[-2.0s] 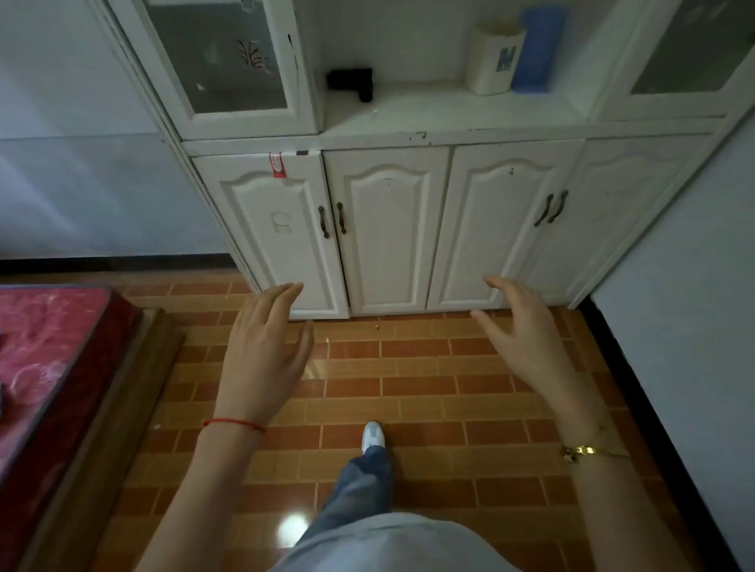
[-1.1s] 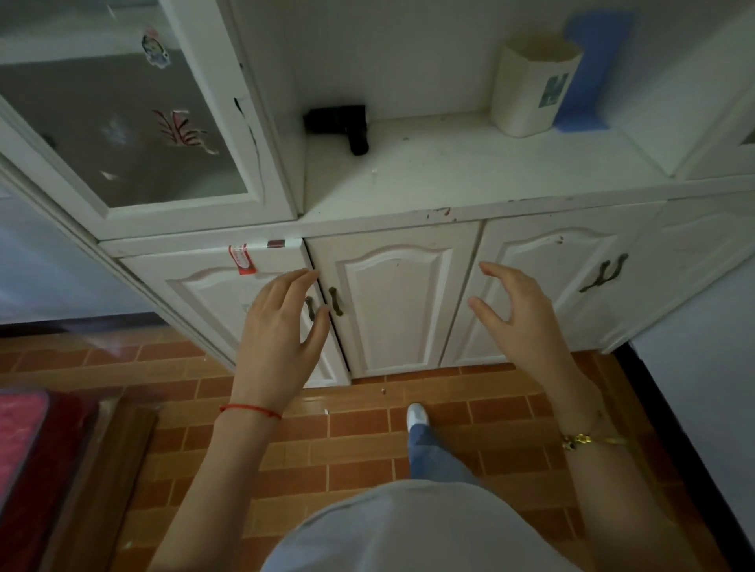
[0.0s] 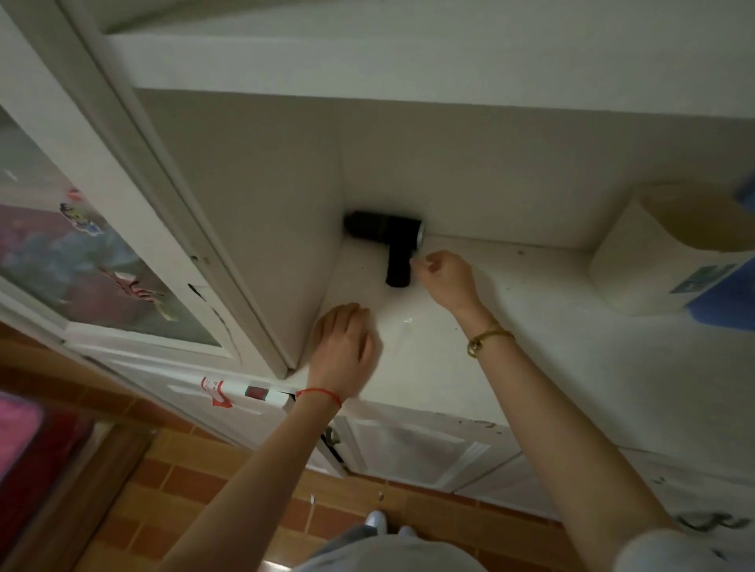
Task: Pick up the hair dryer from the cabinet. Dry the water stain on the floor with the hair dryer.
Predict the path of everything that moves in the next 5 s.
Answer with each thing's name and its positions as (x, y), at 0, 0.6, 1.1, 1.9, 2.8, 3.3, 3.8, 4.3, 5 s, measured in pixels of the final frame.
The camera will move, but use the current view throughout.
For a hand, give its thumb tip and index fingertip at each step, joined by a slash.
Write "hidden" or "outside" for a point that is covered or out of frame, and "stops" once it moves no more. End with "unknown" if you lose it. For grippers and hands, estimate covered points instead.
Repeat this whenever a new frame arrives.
black handheld hair dryer: (393, 236) (394, 230) (422, 239) (529, 323) outside outside outside outside outside
left hand: (368, 338)/(365, 320) (365, 338)/(365, 315) (364, 341)/(366, 326) (406, 359)/(420, 342) outside outside outside outside outside
right hand: (412, 260)/(425, 263) (389, 240)/(401, 251) (411, 263)/(411, 263) (534, 344)/(506, 350) outside outside outside outside outside

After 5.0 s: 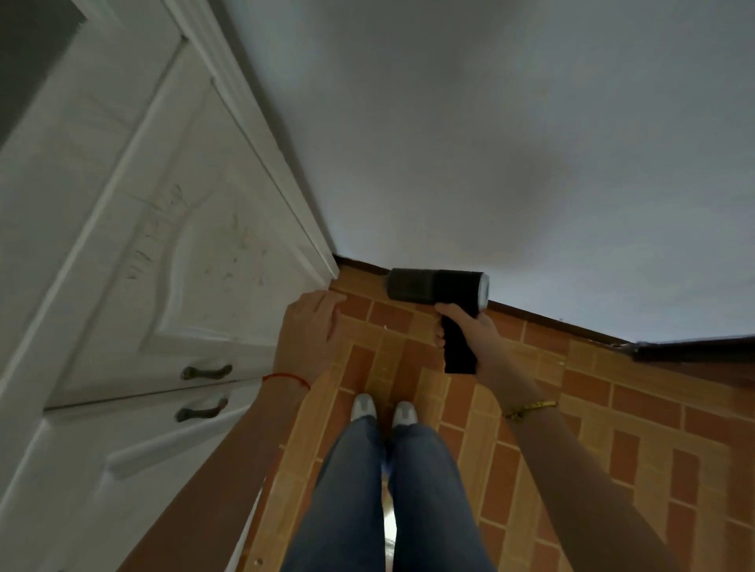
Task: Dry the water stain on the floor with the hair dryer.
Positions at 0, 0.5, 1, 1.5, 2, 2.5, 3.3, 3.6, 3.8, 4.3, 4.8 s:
black handheld hair dryer: (448, 292) (409, 314) (395, 320) (394, 320) (386, 350) (379, 347) (355, 353) (360, 324) (361, 310) (338, 291) (338, 289)
left hand: (336, 311)/(341, 303) (348, 333)/(349, 327) (352, 342)/(353, 331) (351, 345)/(350, 332) (351, 345)/(350, 332) (336, 352)/(333, 339) (326, 355)/(323, 342) (333, 340)/(331, 329) (336, 335)/(333, 324) stops
right hand: (433, 308)/(437, 317) (401, 319)/(408, 322) (389, 326)/(395, 320) (387, 326)/(394, 319) (383, 358)/(383, 348) (374, 356)/(375, 340) (353, 361)/(351, 352) (355, 334)/(359, 320) (355, 318)/(362, 305) (332, 300)/(339, 288) (332, 299)/(339, 287)

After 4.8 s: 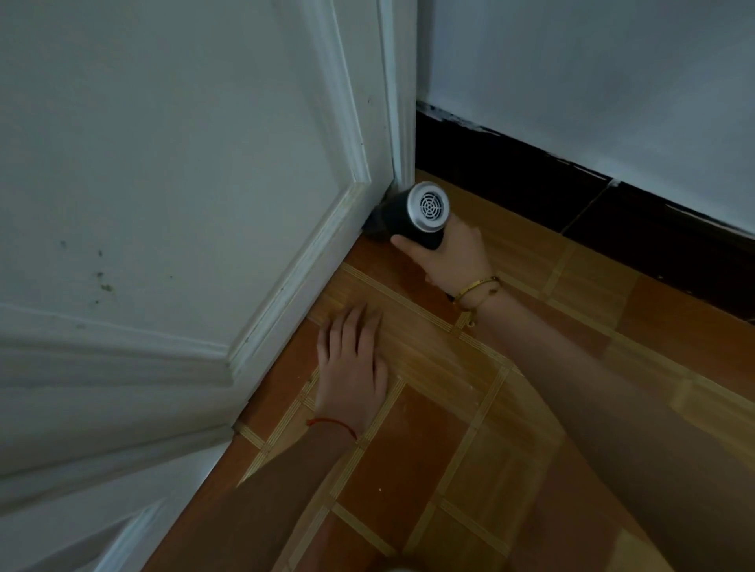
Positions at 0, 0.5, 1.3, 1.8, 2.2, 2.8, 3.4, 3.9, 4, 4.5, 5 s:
black handheld hair dryer: (414, 216) (477, 194) (544, 215) (647, 278) (734, 314) outside outside outside outside (602, 243) (491, 187)
left hand: (376, 348)/(374, 313) (375, 348)/(373, 316) (375, 349)/(373, 316) (387, 346)/(378, 321) (507, 361)/(505, 322) (509, 364)/(506, 325) (509, 366)/(506, 326) (510, 365)/(507, 325) stops
right hand: (391, 237)/(416, 215) (450, 208)/(489, 180) (514, 225)/(555, 205) (612, 287)/(659, 270) (694, 319)/(744, 314) (739, 342)/outside outside (750, 347)/outside (740, 344)/outside (573, 257)/(611, 230) (469, 204)/(500, 178)

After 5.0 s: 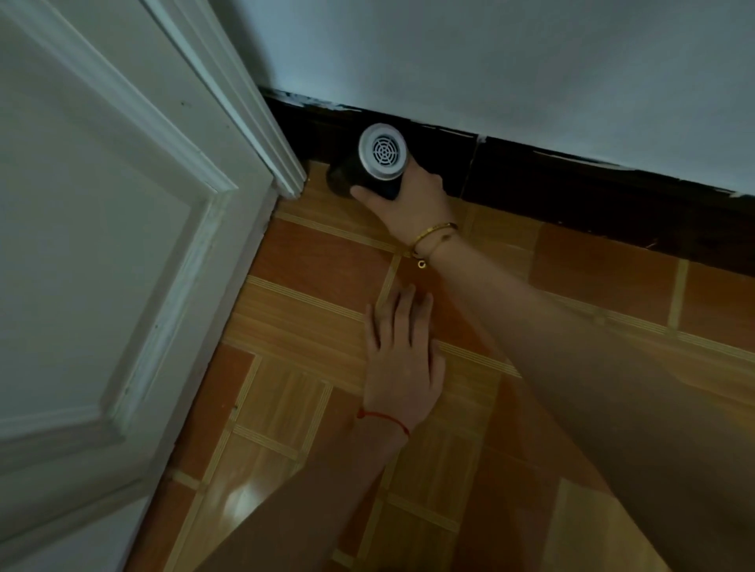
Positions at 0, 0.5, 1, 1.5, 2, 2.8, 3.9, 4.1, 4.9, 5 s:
black handheld hair dryer: (372, 164) (540, 213) (669, 261) (748, 332) outside outside outside outside outside outside
left hand: (431, 340)/(421, 296) (431, 343)/(423, 300) (466, 362)/(472, 318) (554, 389)/(561, 345) (586, 389)/(585, 345) (583, 399)/(594, 352) (684, 419)/(681, 371) stops
right hand: (350, 186)/(382, 152) (508, 236)/(544, 208) (631, 279)/(693, 260) (709, 354)/(750, 338) (754, 349)/outside outside outside outside outside outside

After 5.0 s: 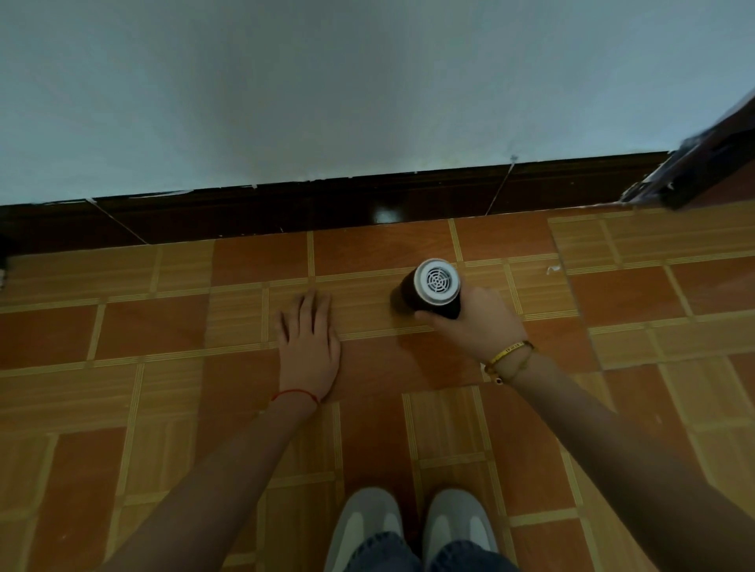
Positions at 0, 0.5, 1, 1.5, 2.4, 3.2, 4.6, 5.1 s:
black handheld hair dryer: (428, 290) (493, 274) (562, 321) (557, 341) (518, 333) (515, 303) (519, 237) (504, 226)
left hand: (330, 328)/(323, 297) (381, 337)/(382, 308) (416, 343)/(416, 314) stops
right hand: (415, 312)/(436, 285) (475, 290)/(494, 272) (543, 337)/(563, 318) (543, 356)/(560, 344) (499, 348)/(518, 335) (492, 315)/(517, 303) (494, 250)/(522, 248) (488, 241)/(508, 221)

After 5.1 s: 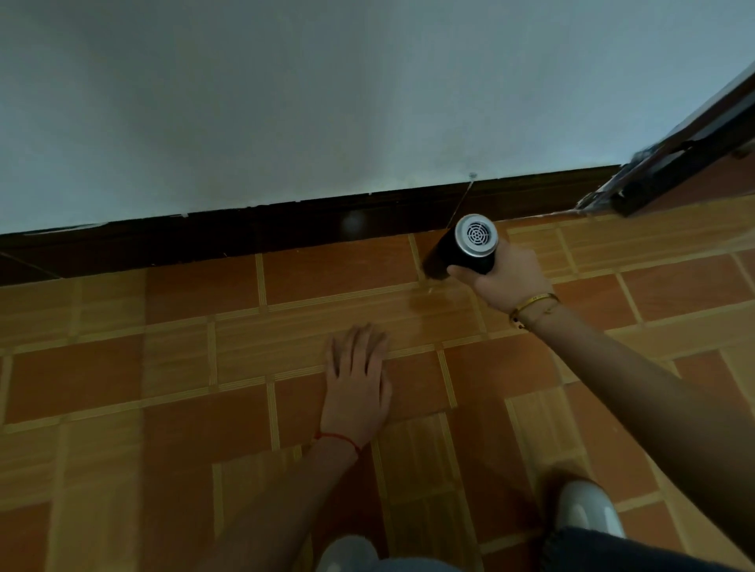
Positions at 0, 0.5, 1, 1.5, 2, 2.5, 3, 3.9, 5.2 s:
black handheld hair dryer: (465, 248) (466, 236) (519, 217) (564, 227) (563, 251) (559, 256) (562, 257) (587, 225) (582, 221)
left hand: (383, 372)/(382, 337) (384, 371)/(382, 336) (386, 370)/(380, 336) (417, 362)/(407, 333) (466, 333)/(455, 302) stops
right hand: (449, 266)/(469, 240) (450, 252)/(471, 226) (505, 233)/(525, 211) (552, 247)/(561, 236) (556, 271)/(561, 250) (551, 275)/(562, 245) (551, 273)/(565, 251) (570, 238)/(586, 235) (568, 236)/(584, 231)

